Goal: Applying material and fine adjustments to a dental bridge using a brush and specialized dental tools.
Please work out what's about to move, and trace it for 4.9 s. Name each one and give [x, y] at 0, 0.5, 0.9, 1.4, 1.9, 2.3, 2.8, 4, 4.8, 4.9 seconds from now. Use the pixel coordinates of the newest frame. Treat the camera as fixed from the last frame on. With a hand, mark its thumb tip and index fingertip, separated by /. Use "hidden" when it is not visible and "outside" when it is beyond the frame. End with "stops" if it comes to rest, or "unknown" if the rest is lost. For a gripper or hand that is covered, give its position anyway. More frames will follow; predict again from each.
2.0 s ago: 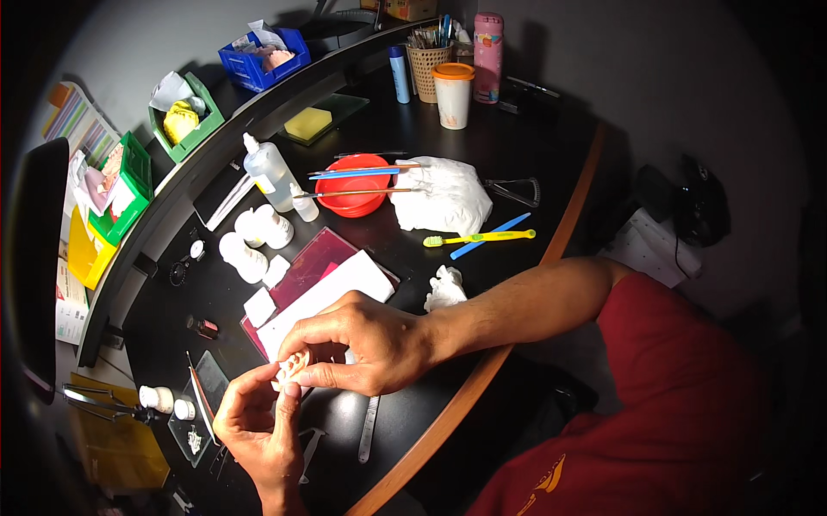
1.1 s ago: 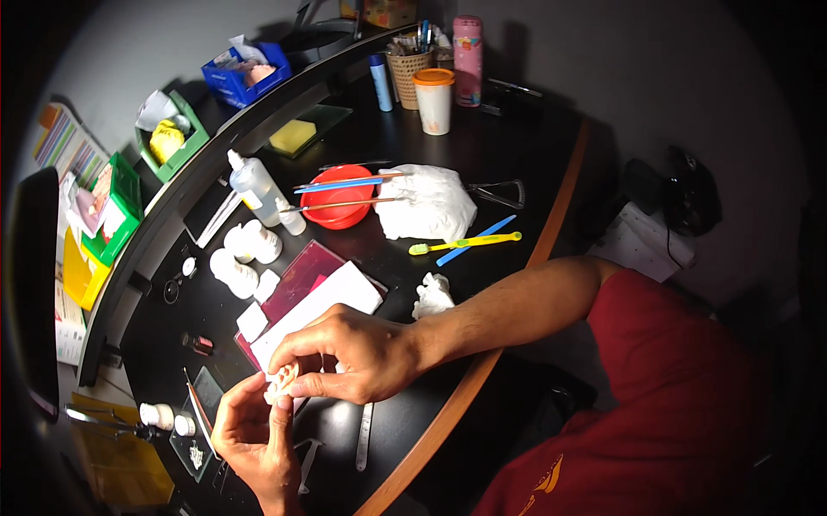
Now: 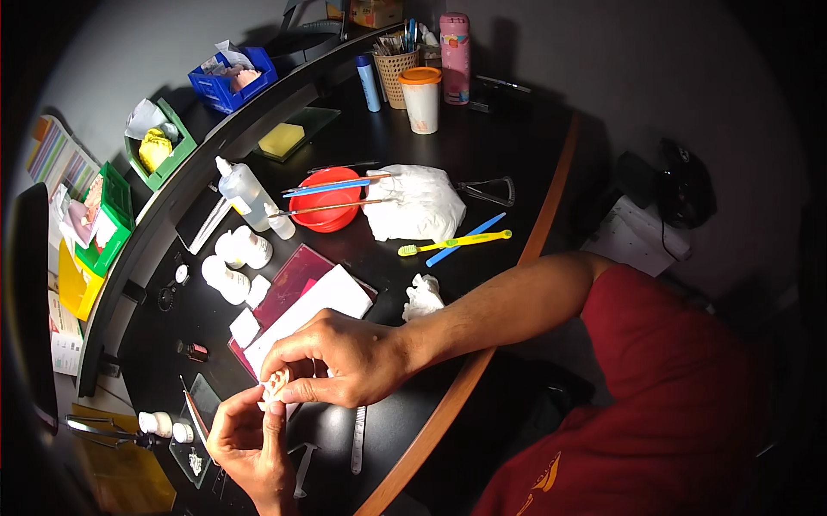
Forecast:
peach plaster dental model with white bridge: [274, 387] [274, 389] [275, 389] [281, 387] [281, 378] [280, 380] [279, 386] [279, 384] [291, 387] [305, 393]
left hand: [278, 396]/[253, 378] [279, 400]/[258, 384] [278, 400]/[259, 388] [287, 397]/[260, 376] [288, 390]/[269, 375] [286, 393]/[261, 371] [281, 397]/[265, 386] [283, 398]/[262, 386] [293, 400]/[269, 386] [308, 405]/[283, 395]
right hand: [285, 393]/[273, 380] [288, 396]/[276, 383] [289, 396]/[276, 383] [294, 395]/[272, 377] [296, 388]/[247, 346] [293, 389]/[246, 351] [291, 395]/[253, 355] [293, 394]/[283, 379] unknown

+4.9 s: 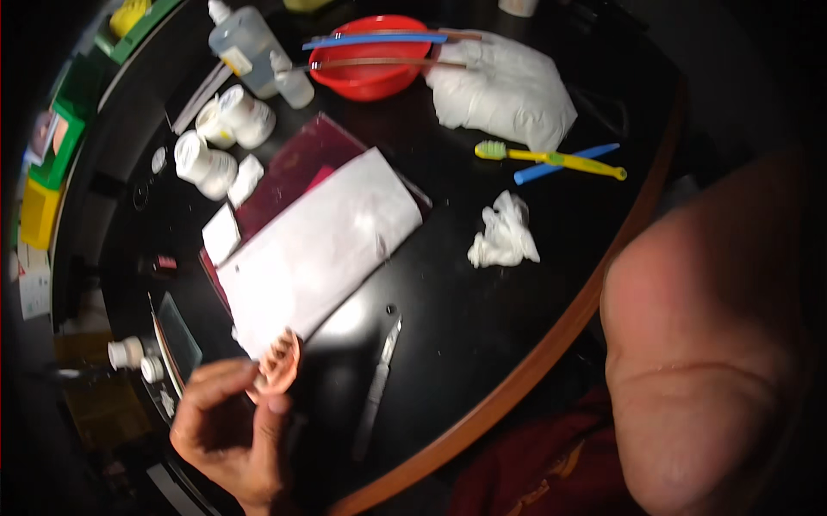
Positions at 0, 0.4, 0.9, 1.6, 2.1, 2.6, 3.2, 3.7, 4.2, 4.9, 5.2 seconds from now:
peach plaster dental model with white bridge: [277, 365] [273, 389] [286, 381] [270, 358] [251, 363] [245, 341] [253, 347] [256, 343] [258, 345] [252, 350] [255, 342]
left hand: [281, 388]/[243, 366] [287, 408]/[241, 391] [296, 406]/[258, 390] [278, 377]/[246, 350] [249, 384]/[228, 354] [244, 367]/[218, 335] [236, 380]/[224, 339] [252, 379]/[231, 344] [255, 378]/[229, 342] [251, 381]/[224, 348] [258, 372]/[219, 333]

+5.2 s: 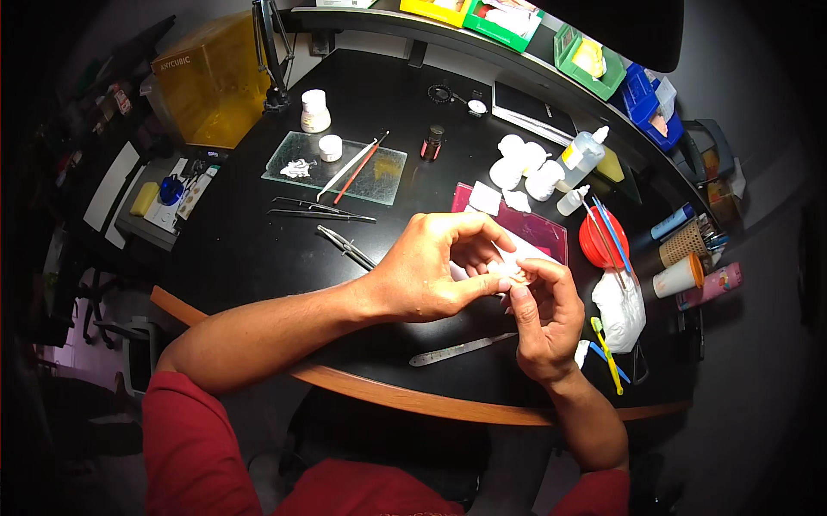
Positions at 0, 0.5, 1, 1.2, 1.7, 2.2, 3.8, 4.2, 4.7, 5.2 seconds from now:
peach plaster dental model with white bridge: [510, 273] [513, 272] [515, 272] [516, 273] [516, 277] [511, 278] [510, 290] [504, 285] stops
left hand: [502, 282]/[505, 250] [505, 283]/[509, 248] [507, 281]/[511, 250] [506, 283]/[510, 251] [504, 287]/[511, 248] [504, 284]/[512, 249] [505, 274]/[520, 249] [501, 276]/[498, 256] [502, 279]/[501, 270] [504, 280]/[500, 271]
right hand: [515, 285]/[520, 262] [516, 284]/[523, 260] [516, 283]/[523, 258] [517, 284]/[523, 258] [517, 285]/[528, 268] [515, 286]/[524, 274] [515, 294]/[524, 269] [504, 299]/[517, 254] [496, 305]/[511, 260] [494, 304]/[509, 262]

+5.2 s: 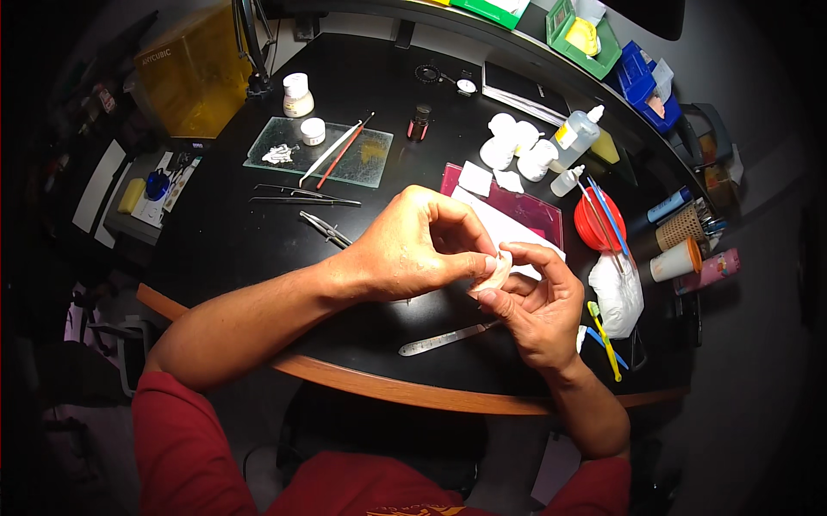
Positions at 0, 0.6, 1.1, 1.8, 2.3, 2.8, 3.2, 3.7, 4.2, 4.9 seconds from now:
peach plaster dental model with white bridge: [494, 275] [494, 277] [499, 273] [497, 276] [498, 275] [497, 276] [493, 277] [493, 282] [490, 298] [493, 279]
left hand: [496, 264]/[491, 254] [492, 266]/[491, 255] [493, 260]/[491, 252] [494, 267]/[491, 257] [494, 266]/[495, 255] [494, 265]/[493, 255] [492, 261]/[493, 252] [492, 265]/[492, 255] [477, 280]/[487, 275] [487, 303]/[503, 264]
right hand: [486, 290]/[501, 245] [483, 292]/[501, 249] [487, 288]/[508, 243] [485, 293]/[501, 248] [486, 291]/[503, 243] [485, 294]/[501, 243] [492, 290]/[500, 237] [489, 294]/[502, 243] [468, 310]/[503, 275] [495, 294]/[516, 260]

